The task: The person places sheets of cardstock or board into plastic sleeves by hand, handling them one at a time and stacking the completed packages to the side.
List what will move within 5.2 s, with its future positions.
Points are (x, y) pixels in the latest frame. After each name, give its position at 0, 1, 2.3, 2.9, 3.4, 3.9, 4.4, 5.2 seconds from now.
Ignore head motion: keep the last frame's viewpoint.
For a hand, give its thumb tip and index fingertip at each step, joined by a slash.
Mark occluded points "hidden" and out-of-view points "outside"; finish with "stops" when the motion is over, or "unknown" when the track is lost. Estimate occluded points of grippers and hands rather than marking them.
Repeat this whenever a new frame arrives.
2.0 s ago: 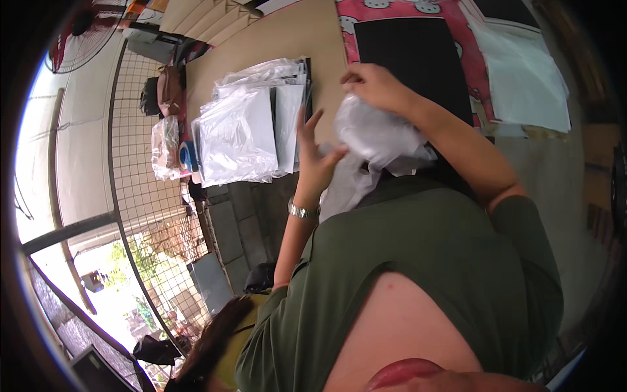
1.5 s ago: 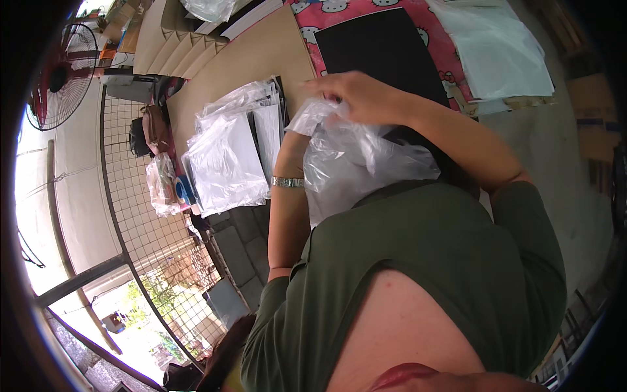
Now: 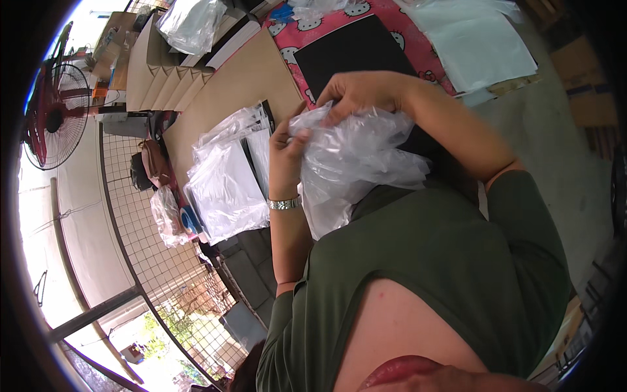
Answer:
clear plastic sleeve: hidden hidden hidden hidden (368, 145) (378, 134) (366, 139) (340, 155)
bunch of clear plastic sleeves: (353, 162) (361, 147) (365, 165) (356, 158) (341, 187) (341, 186) (339, 192) (301, 208)
left hand: (306, 125)/(314, 119) (313, 107)/(324, 95) (340, 131)/(347, 133) (317, 136)/(326, 131) (312, 133)/(319, 137) (311, 114)/(314, 122) (324, 126)/(321, 126) (252, 173)/(259, 154)
right hand: (329, 129)/(319, 123) (348, 216)/(331, 216) (365, 117)/(348, 109) (356, 105)/(338, 74) (323, 108)/(323, 107) (335, 84)/(340, 81) (325, 77)/(333, 90) (385, 102)/(385, 109)

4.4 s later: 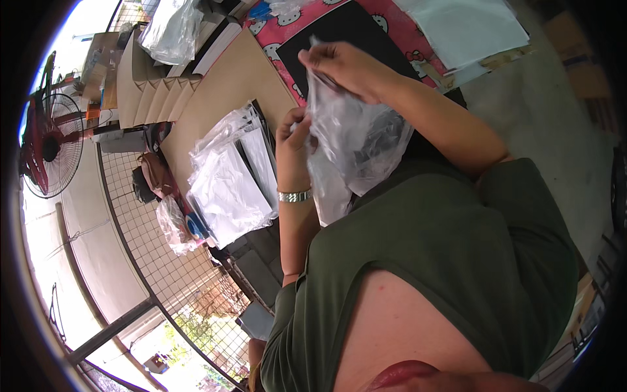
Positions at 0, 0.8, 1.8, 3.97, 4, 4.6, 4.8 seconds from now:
black cardstock sheet: (361, 45) (361, 45) (361, 45) (227, 18) (232, 15) (349, 127) (325, 116)
clear plastic sleeve: (355, 127) (330, 146) (339, 91) (223, 23) (227, 20) (354, 136) (329, 123)
bunch of clear plastic sleeves: (333, 184) (299, 203) (313, 186) (261, 126) (269, 123) (290, 185) (300, 213)
left hand: (311, 119)/(308, 119) (247, 174)/(252, 154) (267, 134)/(276, 130) (183, 81)/(194, 74) (188, 79)/(199, 73) (261, 208)/(267, 187) (247, 168)/(258, 158)
right hand: (303, 71)/(315, 82) (366, 88)/(369, 95) (378, 4)/(362, 1) outside outside (411, 36)/(394, 28) (411, 45)/(397, 41)

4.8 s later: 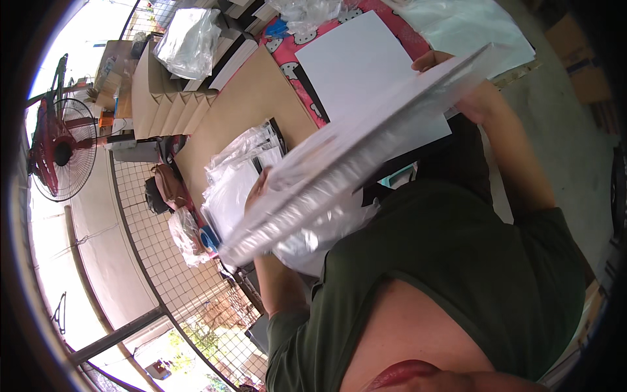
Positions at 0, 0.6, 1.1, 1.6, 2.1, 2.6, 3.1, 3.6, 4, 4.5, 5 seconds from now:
black cardstock sheet: (355, 149) (310, 73) (268, 134) (247, 200) (231, 219) (240, 216) stops
clear plastic sleeve: (355, 152) (310, 75) (268, 133) (247, 200) (231, 219) (240, 216) stops
clear plastic sleeve: hidden hidden hidden hidden hidden hidden (378, 147) (364, 146) (367, 151) (385, 147) (345, 142)
bunch of clear plastic sleeves: (321, 233) (353, 190) (362, 202) (329, 220) (309, 230) (328, 223) (345, 197) (345, 200) (347, 195) (352, 211) (325, 205)
left hand: (271, 189)/(281, 179) (315, 164)/(326, 162) (312, 200)/(309, 193) (278, 233)/(284, 231) (263, 240)/(268, 237) (300, 204)/(280, 187) (316, 160)/(301, 135) (313, 148)/(311, 150) (317, 147)/(303, 149) (322, 179)/(326, 171) (247, 159)/(262, 141)
right hand: (429, 73)/(416, 68) (437, 104)/(428, 102) (363, 122)/(367, 113) (270, 161)/(269, 157) (281, 169)/(278, 164) (304, 207)/(283, 188) (341, 131)/(330, 126) (355, 120)/(342, 106) (332, 113)/(340, 115) (395, 59)/(379, 69) (383, 69)/(389, 73)

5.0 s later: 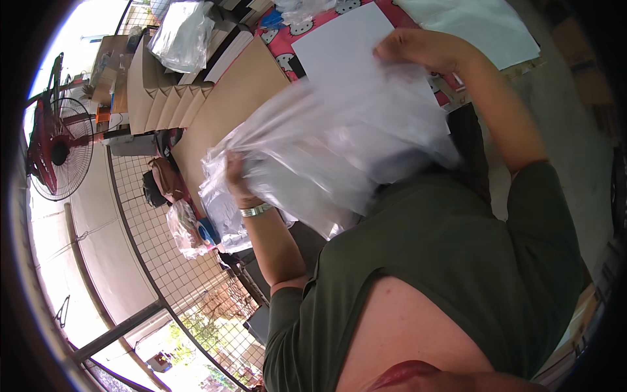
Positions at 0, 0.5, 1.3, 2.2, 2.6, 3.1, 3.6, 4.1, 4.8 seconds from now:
white cardstock sheet: (357, 67) (357, 67) (357, 67) (345, 117) (345, 107) (310, 153) (236, 205) stops
clear plastic sleeve: (338, 137) (358, 103) (307, 41) (345, 117) (345, 107) (310, 153) (237, 204) stops
bunch of clear plastic sleeves: (318, 201) (318, 163) (311, 99) (338, 211) (341, 208) (341, 226) (318, 212) (306, 225) (323, 184)
left hand: (239, 156)/(254, 136) (266, 108)/(270, 94) (250, 38)/(253, 42) (316, 164)/(320, 157) (322, 158)/(325, 153) (324, 220)/(321, 209) (267, 222)/(272, 222) (288, 219)/(266, 197) (283, 187)/(275, 196)
right hand: (377, 61)/(384, 66) (393, 40)/(367, 31) outside (438, 124)/(423, 116) (403, 96)/(399, 82) (374, 146)/(374, 133) (259, 152)/(260, 152) (293, 207)/(277, 196) (279, 144)/(282, 143)

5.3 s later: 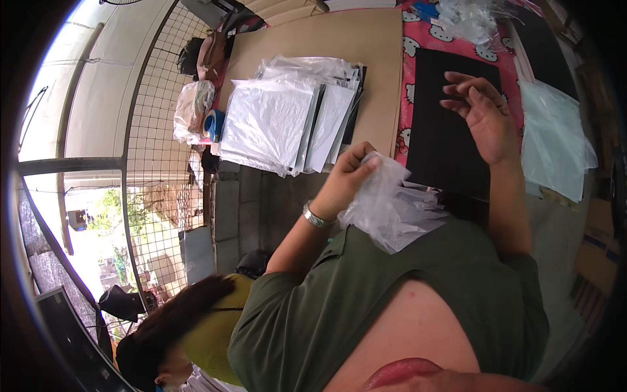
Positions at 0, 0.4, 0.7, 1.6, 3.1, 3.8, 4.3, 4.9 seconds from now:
black cardstock sheet: (453, 118) (453, 118) (453, 118) (453, 118) (453, 118) (443, 111) (460, 75) (296, 102)
clear plastic sleeve: hidden (398, 164) (377, 187) (413, 151) (466, 17) (450, 113) (465, 76) (293, 102)
bunch of clear plastic sleeves: (390, 206) (384, 197) (362, 204) (361, 194) (410, 69) (384, 152) (402, 156) (353, 164)
left hand: (377, 159)/(375, 163) (382, 157)/(380, 149) (344, 150)/(346, 151) (314, 124)/(345, 122) outside (388, 124)/(390, 115) (394, 133)/(391, 106) (310, 155)/(309, 150)
right hand: (480, 90)/(464, 88) (408, 126)/(400, 125) (417, 205)/(405, 198) (481, 127)/(467, 121) (559, 29)/(550, 22) (504, 158)/(498, 149) (503, 165)/(508, 141) (371, 92)/(372, 80)

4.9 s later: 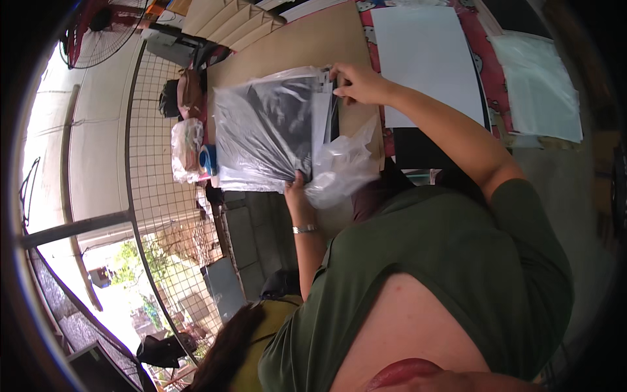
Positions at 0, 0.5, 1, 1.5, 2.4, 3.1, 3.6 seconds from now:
black cardstock sheet: (269, 127) (268, 142) stops
clear plastic sleeve: (266, 127) (266, 142) stops
clear plastic sleeve: hidden hidden hidden hidden (383, 143) (395, 136) (417, 98)
bunch of clear plastic sleeves: (343, 169) (347, 176) (408, 122) (412, 132) (417, 172) (378, 180) (363, 179)
left hand: (300, 172)/(299, 167) (304, 165)/(279, 161) (334, 124)/(324, 98) (376, 113)/(375, 92) (328, 113)/(340, 104) (260, 119)/(303, 101) (302, 116)/(316, 100)
right hand: (337, 95)/(335, 83) (356, 130)/(345, 108) (404, 84)/(391, 66) (409, 90)/(393, 70) (412, 137)/(405, 139) (464, 88)/(453, 86) (488, 60)/(470, 55)

